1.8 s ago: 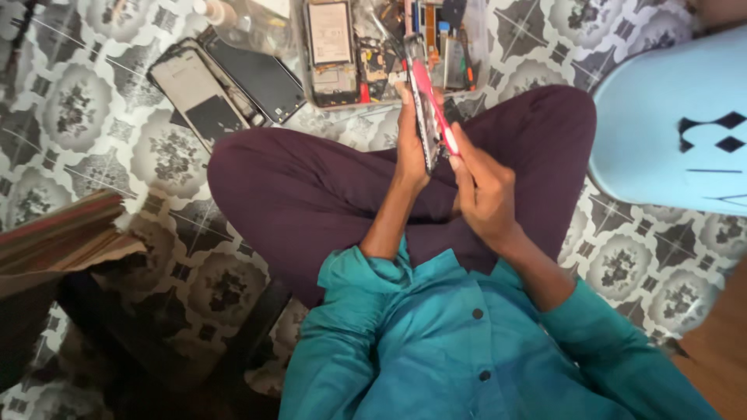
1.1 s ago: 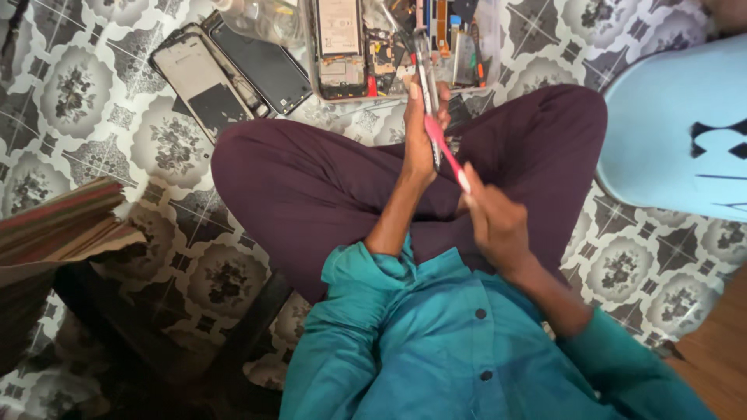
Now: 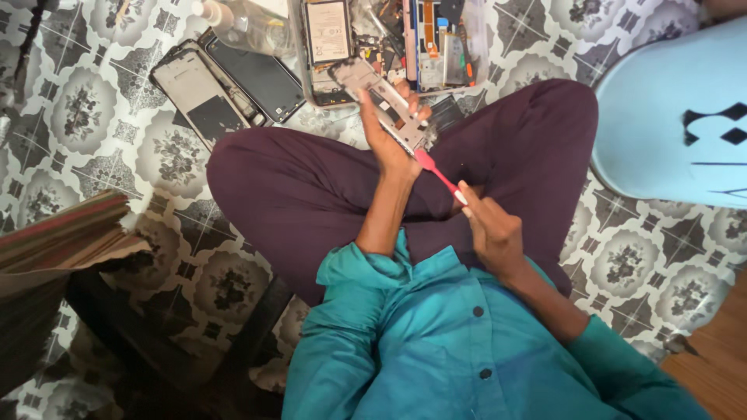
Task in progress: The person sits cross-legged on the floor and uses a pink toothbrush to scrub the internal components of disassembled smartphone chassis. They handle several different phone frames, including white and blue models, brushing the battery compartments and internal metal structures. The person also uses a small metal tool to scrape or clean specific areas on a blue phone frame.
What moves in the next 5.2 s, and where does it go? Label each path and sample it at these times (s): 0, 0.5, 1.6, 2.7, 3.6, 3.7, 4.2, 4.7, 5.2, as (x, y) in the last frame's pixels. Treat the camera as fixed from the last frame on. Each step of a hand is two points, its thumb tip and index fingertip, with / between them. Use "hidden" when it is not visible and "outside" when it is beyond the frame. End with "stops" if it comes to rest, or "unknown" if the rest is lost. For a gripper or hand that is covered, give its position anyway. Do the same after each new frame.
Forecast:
pink toothbrush: (451, 187) (447, 185) (470, 161) (485, 150) (501, 119) (500, 97) (498, 127) (470, 133) (457, 118)
white phone chassis: (383, 105) (380, 105) (396, 96) (418, 98) (449, 108) (454, 116) (450, 111) stops
left hand: (360, 96)/(376, 67) (346, 99)/(376, 61) (355, 91)/(397, 48) (376, 90)/(432, 65) (442, 105)/(457, 96) (451, 114)/(463, 106) (440, 102)/(464, 92) (399, 93)/(463, 93) (404, 89)/(475, 101)
right hand: (466, 210)/(461, 184) (466, 205)/(461, 183) (487, 189)/(484, 166) (499, 181)/(499, 155) (514, 154)/(515, 125) (516, 135)/(517, 104) (515, 162)/(514, 135) (497, 155)/(491, 131) (498, 137)/(487, 123)

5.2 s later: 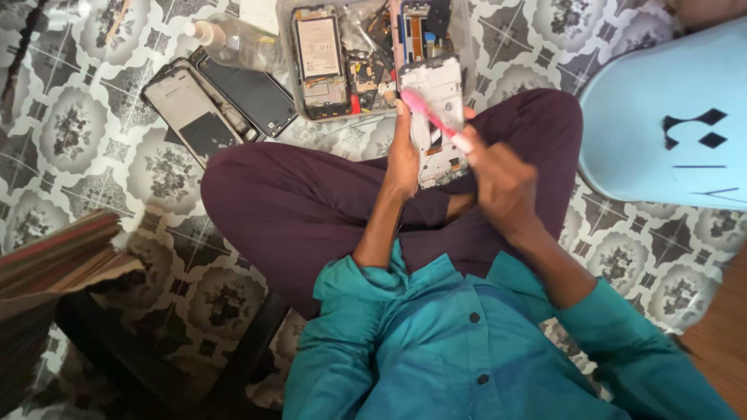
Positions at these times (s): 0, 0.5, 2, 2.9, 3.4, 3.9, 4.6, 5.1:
pink toothbrush: (447, 131) (435, 134) (455, 165) (435, 194) (452, 186) (436, 197) (471, 176) (458, 183)
white phone chassis: (434, 121) (422, 121) (387, 114) (381, 116) stops
left hand: (394, 104)/(464, 113) (383, 109)/(441, 101) (338, 112)/(398, 83) (331, 115)/(393, 85) (330, 120)/(384, 85) (333, 117)/(395, 85) (328, 120)/(383, 84) (330, 120)/(384, 83)
right hand: (488, 148)/(477, 134) (477, 150)/(467, 133) (482, 183)/(478, 163) (466, 207)/(462, 194) (471, 206)/(465, 189) (463, 213)/(458, 195) (492, 195)/(490, 177) (485, 197)/(480, 184)

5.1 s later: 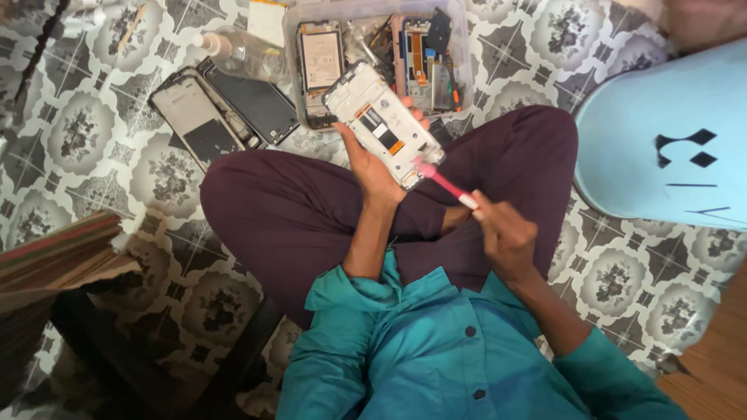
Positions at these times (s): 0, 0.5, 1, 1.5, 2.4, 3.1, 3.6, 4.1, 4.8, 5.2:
pink toothbrush: (458, 192) (473, 185) (455, 198) (480, 191) (420, 170) (454, 156) (457, 139) (460, 155) (439, 170) (439, 199)
white phone chassis: (383, 125) (385, 125) (387, 124) (382, 125) (399, 130) (400, 129) (412, 128) (415, 133) (424, 134) (412, 130)
left hand: (334, 127)/(388, 93) (339, 127)/(391, 94) (338, 126)/(393, 92) (334, 128)/(387, 92) (354, 129)/(415, 105) (355, 125)/(417, 106) (368, 121)/(422, 101) (373, 120)/(434, 113) (366, 124)/(441, 115) (352, 125)/(432, 113)
right hand: (484, 207)/(479, 195) (492, 210)/(483, 202) (478, 215)/(475, 200) (494, 211)/(494, 195) (447, 194)/(441, 179) (469, 187)/(463, 170) (475, 168)/(469, 151) (477, 186)/(471, 178) (459, 194)/(455, 176) (456, 220)/(453, 199)

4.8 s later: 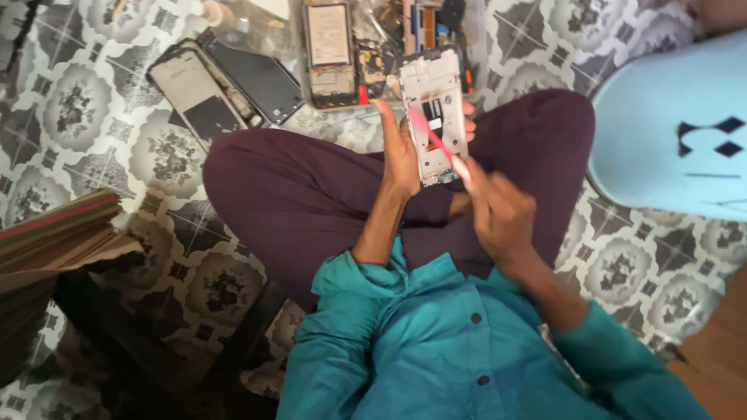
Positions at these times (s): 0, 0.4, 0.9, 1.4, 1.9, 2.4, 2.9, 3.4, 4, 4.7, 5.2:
pink toothbrush: (449, 155) (448, 186) (466, 204) (488, 190) (473, 160) (462, 141) (462, 111) (467, 111) (432, 80) (424, 87) (418, 86)
white phone chassis: (434, 117) (422, 112) (414, 108) (401, 107) (407, 109) (425, 117) (435, 121) (439, 121) (449, 130) stops
left hand: (374, 105)/(453, 96) (359, 106)/(443, 95) (368, 100)/(437, 90) (354, 103)/(419, 80) (360, 102)/(428, 86) (381, 105)/(450, 94) (391, 108)/(452, 97) (398, 104)/(457, 98) (410, 110)/(454, 108) (450, 129)/(448, 116) (450, 134)/(443, 119)
right hand: (470, 181)/(466, 161) (465, 208)/(463, 186) (484, 226)/(483, 207) (501, 213)/(500, 199) (489, 188)/(490, 168) (481, 167)/(478, 146) (476, 151)/(465, 143) (488, 145)/(484, 131) (450, 110)/(456, 92) (451, 106)/(461, 94) (444, 106)/(452, 95)

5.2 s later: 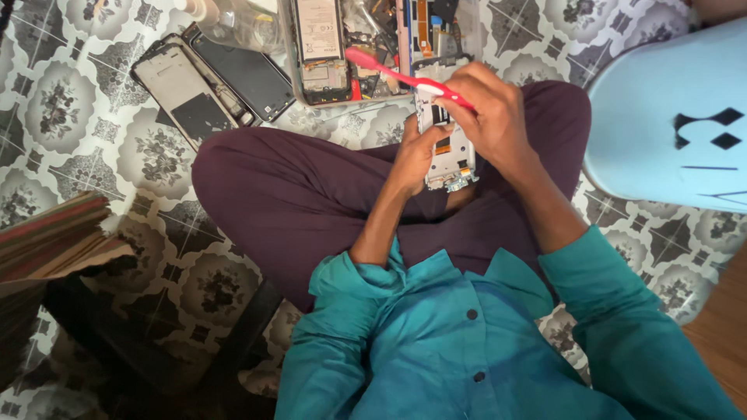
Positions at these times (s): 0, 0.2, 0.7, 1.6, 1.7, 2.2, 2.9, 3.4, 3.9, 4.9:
pink toothbrush: (412, 82) (409, 88) (401, 113) (413, 94) (400, 99) (488, 116) (451, 111) (440, 141) (449, 117) (474, 81)
white phone chassis: (445, 126) (443, 126) (444, 127) (442, 127) (441, 126) (427, 117) (427, 113) (421, 112) (412, 106) (443, 66)
left hand: (445, 129)/(437, 115) (444, 129)/(441, 115) (443, 129)/(442, 118) (443, 128)/(436, 114) (443, 128)/(442, 117) (428, 105)/(446, 92) (436, 114)/(450, 94) (438, 118)/(444, 90) (430, 115)/(433, 81) (459, 130)/(437, 79)
right hand: (438, 102)/(447, 90) (439, 104)/(445, 94) (441, 116)/(441, 96) (443, 102)/(442, 90) (443, 102)/(440, 92) (484, 137)/(490, 124) (461, 144)/(469, 139) (464, 157)/(463, 141) (458, 153)/(457, 144) (476, 124)/(471, 120)

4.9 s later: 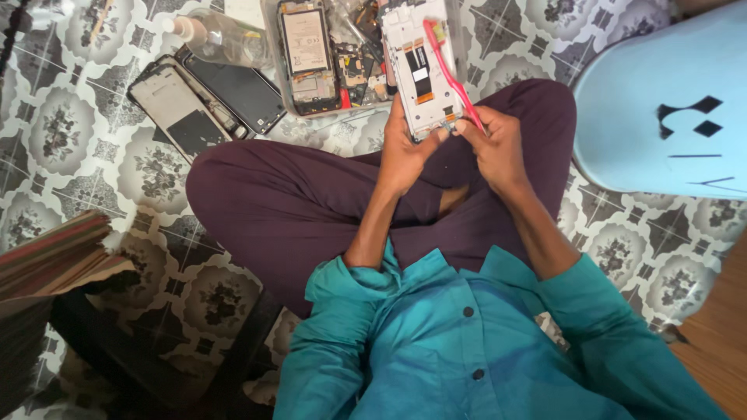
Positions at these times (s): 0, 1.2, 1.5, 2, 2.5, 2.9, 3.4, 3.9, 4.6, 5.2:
pink toothbrush: (454, 82) (446, 74) (446, 73) (448, 87) (453, 80) (444, 85) (441, 87) (434, 90) (432, 90) (462, 19)
white phone chassis: (423, 69) (413, 65) (412, 64) (411, 69) (415, 72) (410, 67) (401, 69) (390, 73) (384, 71) (420, 80)
left hand: (443, 131)/(418, 82) (436, 131)/(409, 76) (435, 132)/(412, 81) (429, 114)/(409, 77) (435, 119)/(420, 81) (438, 128)/(414, 82) (437, 125)/(406, 81) (437, 121)/(406, 94) (429, 120)/(398, 93) (446, 133)/(423, 94)
right hand: (459, 124)/(454, 120) (455, 122)/(452, 122) (460, 119)/(456, 119) (466, 130)/(462, 122) (462, 124)/(465, 114) (452, 127)/(454, 119) (449, 126)/(449, 117) (445, 129)/(445, 120) (450, 128)/(448, 121) (488, 49)/(489, 40)

